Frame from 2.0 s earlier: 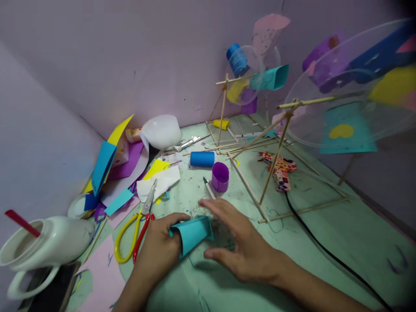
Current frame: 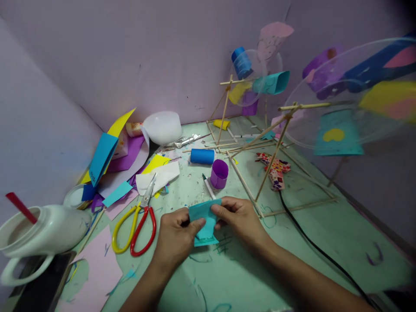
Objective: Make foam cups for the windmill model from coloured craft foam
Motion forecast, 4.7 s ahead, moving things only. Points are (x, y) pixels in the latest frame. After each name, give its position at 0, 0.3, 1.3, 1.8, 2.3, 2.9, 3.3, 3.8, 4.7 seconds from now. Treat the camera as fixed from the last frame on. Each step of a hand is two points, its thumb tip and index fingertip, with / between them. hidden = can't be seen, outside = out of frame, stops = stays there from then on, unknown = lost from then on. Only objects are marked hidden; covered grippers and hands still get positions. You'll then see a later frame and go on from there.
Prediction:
teal foam cup: (205, 222) (206, 219) (211, 199) (193, 214) (199, 220) (205, 221) (205, 219) (201, 227) (209, 249)
left hand: (203, 219)/(203, 225) (201, 219)/(203, 226) (201, 212)/(193, 195) (180, 198)/(188, 194) (181, 199)/(193, 200) (187, 200)/(199, 202) (186, 199)/(195, 191) (175, 197)/(191, 190) (182, 206)/(194, 196)
right hand: (208, 210)/(209, 214) (209, 220)/(209, 220) (223, 197)/(226, 190) (207, 218)/(205, 210) (206, 229)/(200, 240) (204, 233)/(198, 235) (211, 220)/(200, 223) (202, 239)/(190, 235) (210, 233)/(192, 210)

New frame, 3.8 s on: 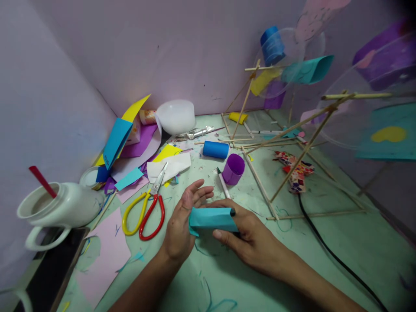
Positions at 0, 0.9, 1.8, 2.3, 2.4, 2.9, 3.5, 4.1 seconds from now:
teal foam cup: (213, 220) (221, 243) (232, 230) (236, 229) (232, 226) (223, 223) (171, 191) (213, 173)
red and yellow scissors: (148, 205) (148, 205) (153, 202) (141, 205) (139, 206) (180, 225) (148, 216) (194, 189)
white marker with green tip: (224, 185) (224, 185) (224, 185) (224, 185) (224, 185) (224, 185) (204, 194) (191, 221)
left hand: (188, 187)/(203, 182) (194, 197)/(207, 188) (148, 208)/(150, 201) unknown
right hand: (213, 232)/(200, 227) (225, 228)/(203, 202) (229, 217)/(215, 203) (224, 207)/(215, 200) (222, 206)/(216, 200) (224, 210)/(216, 212) (215, 210)/(213, 211) (248, 190)/(246, 187)

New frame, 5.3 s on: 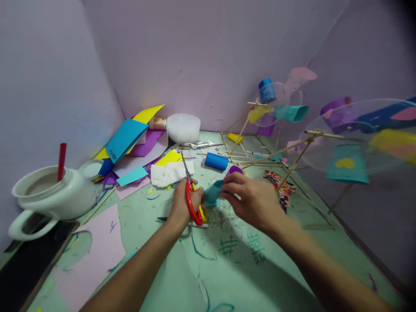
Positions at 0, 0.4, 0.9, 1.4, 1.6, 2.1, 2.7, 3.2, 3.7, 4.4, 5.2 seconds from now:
teal foam cup: (213, 193) (216, 181) (219, 177) (219, 177) (219, 177) (219, 177) (210, 204) (238, 203) (223, 223) (245, 201) (251, 209)
red and yellow scissors: (192, 194) (190, 191) (188, 190) (192, 184) (190, 176) (204, 173) (181, 183) (194, 197) (199, 199) (199, 206) (201, 208)
left hand: (205, 187)/(197, 182) (200, 182)/(193, 179) (202, 184)/(194, 178) (212, 180)/(198, 170) (210, 177)/(195, 166) (221, 179)/(207, 164) (210, 190)/(192, 168) (215, 191)/(201, 184) (210, 200)/(203, 187) (208, 199)/(207, 191) (198, 220)/(202, 198)
right hand: (223, 190)/(222, 191) (223, 178)/(221, 179) (233, 181)/(230, 167) (242, 187)/(252, 164) (248, 186)/(257, 164) (254, 185)/(263, 166) (241, 216)/(226, 192) (235, 209)/(221, 196) (232, 238)/(229, 184) (271, 200)/(242, 181) (285, 225)/(241, 179)

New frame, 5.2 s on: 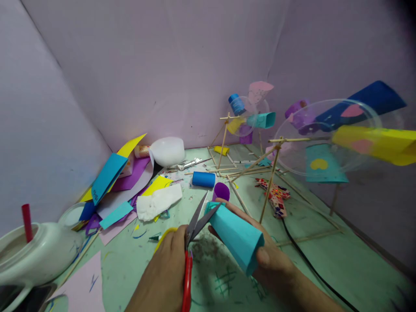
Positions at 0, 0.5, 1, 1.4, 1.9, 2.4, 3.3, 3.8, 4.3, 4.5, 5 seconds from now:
teal foam cup: (235, 236) (232, 241) (233, 236) (231, 241) (228, 237) (226, 234) (153, 243) (166, 247) (179, 250) (196, 259) (210, 256)
red and yellow scissors: (188, 241) (192, 244) (190, 247) (184, 244) (187, 248) (176, 243) (107, 228) (123, 228) (137, 228) (152, 236) (162, 241)
white marker with green tip: (156, 237) (156, 237) (156, 237) (156, 237) (156, 237) (156, 237) (189, 236) (310, 261) (265, 219) (244, 213) (244, 213)
left hand: (185, 258)/(190, 228) (186, 265)/(193, 231) (183, 265)/(197, 241) (181, 258)/(190, 230) (180, 266)/(191, 234) (178, 240)/(182, 228) (138, 213)/(127, 208) unknown
right hand: (260, 259)/(220, 203) (255, 275)/(218, 207) (257, 262)/(216, 202) (249, 290)/(220, 197) unknown

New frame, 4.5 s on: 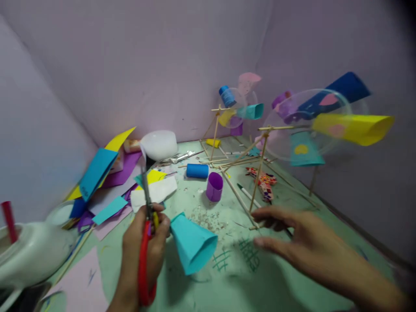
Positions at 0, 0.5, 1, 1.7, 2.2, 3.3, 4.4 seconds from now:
teal foam cup: (193, 243) (204, 238) (225, 212) (220, 222) (221, 222) (210, 253) (217, 224)
red and yellow scissors: (149, 225) (159, 229) (185, 225) (185, 230) (173, 227) (169, 239) (182, 231)
left hand: (169, 216)/(161, 212) (175, 216)/(171, 214) (186, 241)/(190, 213) (179, 250)/(186, 218) (174, 238)/(175, 209) (192, 224)/(182, 221) (182, 241)/(183, 212)
right hand: (248, 238)/(246, 215) (222, 246)/(193, 209) (243, 228)/(209, 190) (240, 251)/(209, 194) (235, 252)/(210, 190) outside/(197, 208) (219, 269)/(207, 192)

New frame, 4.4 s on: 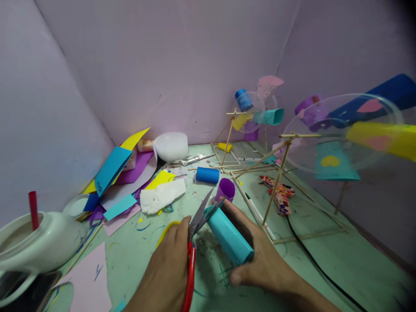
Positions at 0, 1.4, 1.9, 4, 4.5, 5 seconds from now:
teal foam cup: (229, 236) (232, 235) (231, 242) (236, 244) (233, 247) (231, 244)
left hand: (190, 248)/(193, 217) (190, 250)/(193, 222) (183, 255)/(193, 225) unknown
right hand: (232, 290)/(219, 198) (250, 295)/(217, 202) (238, 303)/(216, 204) (247, 284)/(220, 201) (243, 296)/(219, 203) (240, 290)/(219, 201)

